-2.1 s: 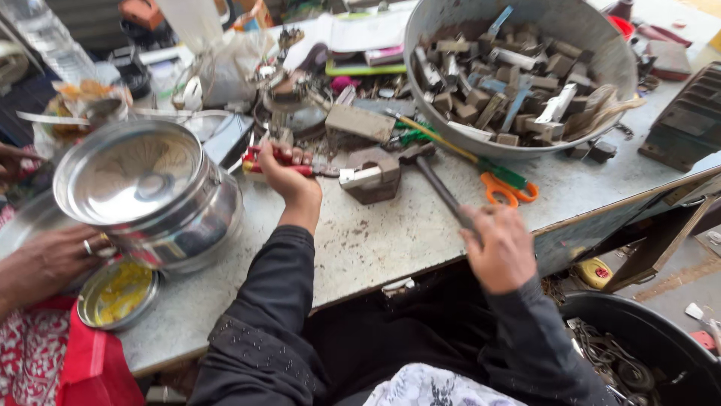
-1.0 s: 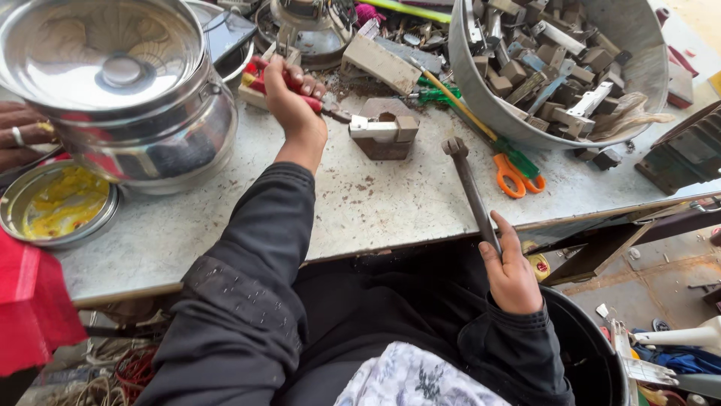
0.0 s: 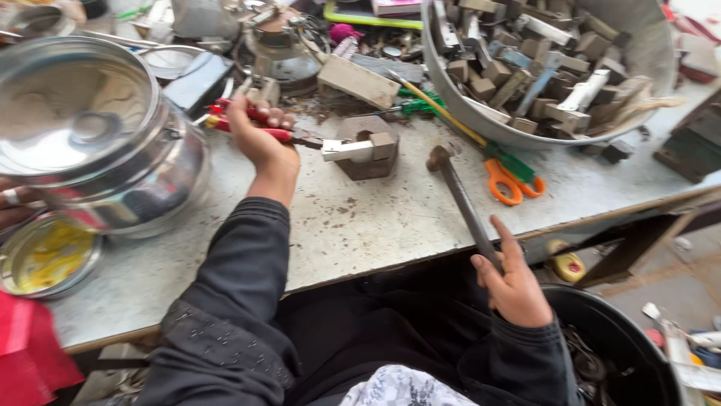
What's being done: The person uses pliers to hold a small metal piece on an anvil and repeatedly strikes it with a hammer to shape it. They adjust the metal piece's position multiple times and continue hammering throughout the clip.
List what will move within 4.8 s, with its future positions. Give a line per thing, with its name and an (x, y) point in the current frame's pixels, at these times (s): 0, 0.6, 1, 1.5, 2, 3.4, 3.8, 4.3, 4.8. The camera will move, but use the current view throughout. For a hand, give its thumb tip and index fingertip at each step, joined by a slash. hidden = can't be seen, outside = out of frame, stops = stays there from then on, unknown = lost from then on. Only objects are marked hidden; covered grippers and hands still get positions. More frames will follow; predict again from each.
hammer with dark handle: (463, 203) (462, 200) (466, 196) (471, 200) (471, 199) (641, 184) (437, 177) (678, 216) (448, 190)
left hand: (236, 93)/(248, 104) (233, 92)/(246, 105) (224, 97)/(253, 105) (235, 92)/(249, 103) (237, 94)/(248, 104) (255, 89)/(252, 97) stops
right hand: (475, 258)/(494, 216) (474, 255)/(489, 216) (481, 254)/(492, 216) (479, 255)/(485, 222) (476, 257)/(484, 224) (620, 244)/(604, 217) (458, 255)/(460, 204) (614, 262)/(653, 187) (463, 256)/(466, 219)

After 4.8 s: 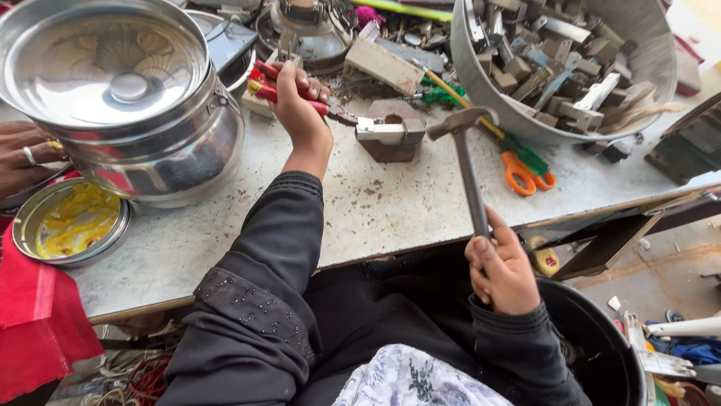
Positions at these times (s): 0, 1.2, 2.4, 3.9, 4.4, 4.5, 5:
red-handled pliers: (309, 103) (302, 99) (303, 97) (292, 98) (291, 88) (295, 90) (309, 96)
hammer with dark handle: (470, 177) (481, 197) (463, 198) (620, 117) (488, 174) (489, 188) (553, 142)
silver metal latch piece with block end: (384, 131) (384, 128) (381, 121) (371, 122) (370, 118) (373, 120) (383, 126)
left hand: (288, 64)/(289, 72) (273, 52)/(288, 76) (294, 59)/(261, 76) (285, 73)/(256, 64) (286, 50)/(265, 43) (282, 48)/(274, 43) (295, 50)/(293, 51)
right hand: (482, 238)/(483, 206) (489, 245)/(499, 208) (473, 254)/(486, 216) (562, 209)/(627, 156) (480, 240)/(505, 200) (479, 244)/(491, 213) (590, 224)/(542, 222)

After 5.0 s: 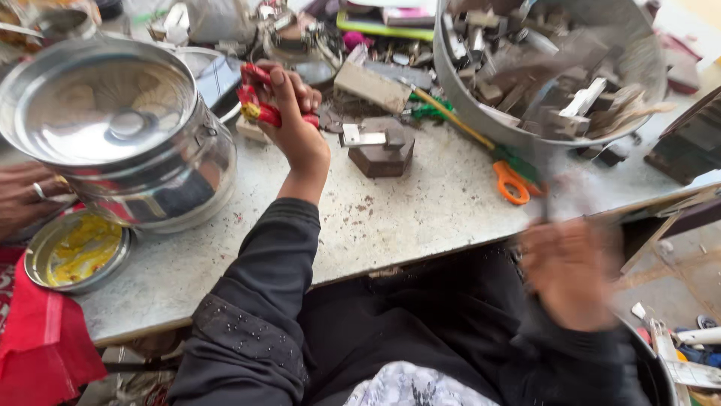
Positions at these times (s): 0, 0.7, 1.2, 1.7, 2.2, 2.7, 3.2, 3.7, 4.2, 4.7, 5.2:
red-handled pliers: (295, 114) (299, 98) (297, 88) (303, 92) (319, 110) (316, 169) (329, 157) (322, 152) (325, 160) stops
hammer with dark handle: (543, 141) (482, 170) (481, 174) (480, 179) (480, 179) (480, 179) (480, 179) (480, 179) (475, 180) (480, 181) (475, 156)
silver metal latch piece with block end: (370, 138) (369, 129) (369, 132) (357, 122) (363, 120) (369, 134) (371, 122) (380, 115) (386, 129) stops
left hand: (278, 72)/(277, 72) (292, 64)/(289, 53) (306, 65)/(299, 44) (305, 67)/(299, 52) (216, 118)/(307, 76) (315, 153)/(329, 177) (340, 175)/(323, 160) (324, 170)/(310, 152) (311, 172)/(311, 152) (309, 171)/(312, 157) (304, 162)/(310, 153)
right hand: (587, 222)/(538, 222) (493, 220)/(497, 182) (400, 180)/(410, 122) (347, 135)/(357, 95) (356, 137)/(359, 100) (364, 145)/(353, 119) (372, 137)/(361, 106) (441, 181)/(464, 138) (484, 208)/(489, 178) (498, 216)/(504, 188) (486, 215)/(491, 172)

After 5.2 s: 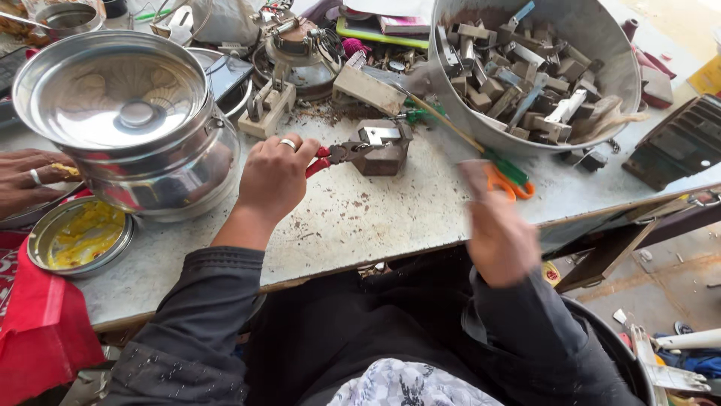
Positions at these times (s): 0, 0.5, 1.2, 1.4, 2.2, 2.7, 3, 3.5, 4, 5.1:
red-handled pliers: (323, 158) (320, 156) (315, 161) (318, 161) (318, 151) (335, 185) (341, 186) (338, 190) (325, 166) (328, 149)
hammer with dark handle: (462, 152) (479, 145) (682, 179) (490, 141) (475, 167) (466, 190) (478, 177) (427, 145) (461, 166) (467, 151)
silver metal latch piece with block end: (382, 134) (381, 134) (370, 130) (372, 132) (377, 118) (383, 125) (377, 130) (369, 134) (350, 96) (363, 79)
left hand: (303, 159)/(309, 150) (302, 152)/(310, 142) (304, 174)/(304, 162) (301, 173)/(307, 157) (320, 165)/(311, 155) (331, 163)/(345, 191) (331, 173)/(352, 198) (329, 171)/(353, 195) (324, 158)/(339, 180) (339, 171)/(344, 161)
right hand: (472, 209)/(476, 168) (490, 199)/(489, 157) (642, 219)/(630, 206) (468, 196)/(471, 168) (490, 217)/(496, 186) (482, 228)/(485, 198) (497, 226)/(497, 190) (458, 182)/(450, 150) (473, 196)/(475, 171) (563, 146)/(577, 123)

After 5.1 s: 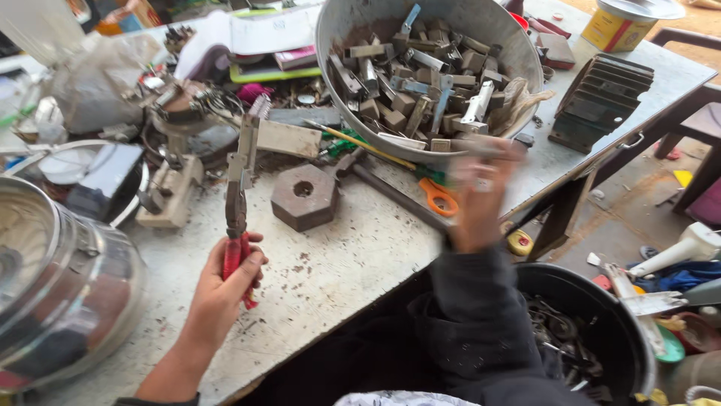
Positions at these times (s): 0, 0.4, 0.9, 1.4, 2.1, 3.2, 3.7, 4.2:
red-handled pliers: (235, 233) (256, 246) (267, 261) (244, 249) (242, 248) (249, 252) (248, 246) (251, 255)
silver metal latch piece with block end: (247, 149) (289, 185) (327, 217) (395, 40) hidden (394, 63) stops
silver metal latch piece with block end: (477, 104) (477, 104) (477, 104) (477, 104) (477, 104) (477, 104) (470, 103) (420, 149)
left hand: (255, 255)/(259, 237) (271, 264)/(269, 248) (268, 269)/(273, 243) (251, 263)/(251, 241) (248, 265)/(240, 240) (256, 265)/(250, 233) stops
right hand: (475, 156)/(480, 130) (436, 192)/(440, 185) (353, 202)/(349, 190) (390, 86)/(384, 54) (355, 44)/(348, 42) (486, 90)/(486, 81) (467, 125)/(477, 115) (438, 150)/(442, 128)

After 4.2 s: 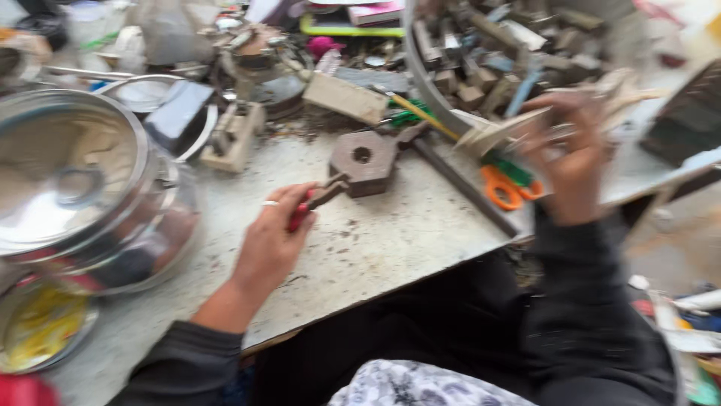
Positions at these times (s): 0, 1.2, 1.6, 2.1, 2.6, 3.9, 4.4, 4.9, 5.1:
red-handled pliers: (310, 203) (302, 198) (307, 206) (316, 213) (319, 214) (317, 219) (304, 212) (283, 189) (279, 186)
hammer with dark handle: (462, 184) (462, 184) (462, 184) (462, 184) (462, 184) (462, 184) (462, 184) (445, 176) (464, 183)
silver metal latch piece with block end: (507, 131) (403, 203) (404, 198) (402, 195) (400, 200) (392, 207) (377, 193) (345, 157) (340, 155)
left hand: (317, 213)/(315, 181) (284, 221)/(297, 176) (285, 225)/(300, 181) (296, 231)/(313, 187) (301, 230)/(316, 188) (317, 229)/(306, 203) (302, 218)/(287, 200) (280, 197)/(256, 193) (277, 194)/(254, 191)
right hand: (528, 136)/(541, 112) (420, 222)/(426, 196) (423, 210)/(434, 190) (422, 206)/(429, 195) (421, 209)/(429, 200) (411, 220)/(414, 208) (417, 212)/(436, 182) (454, 197)/(457, 164) (475, 205)/(482, 172)

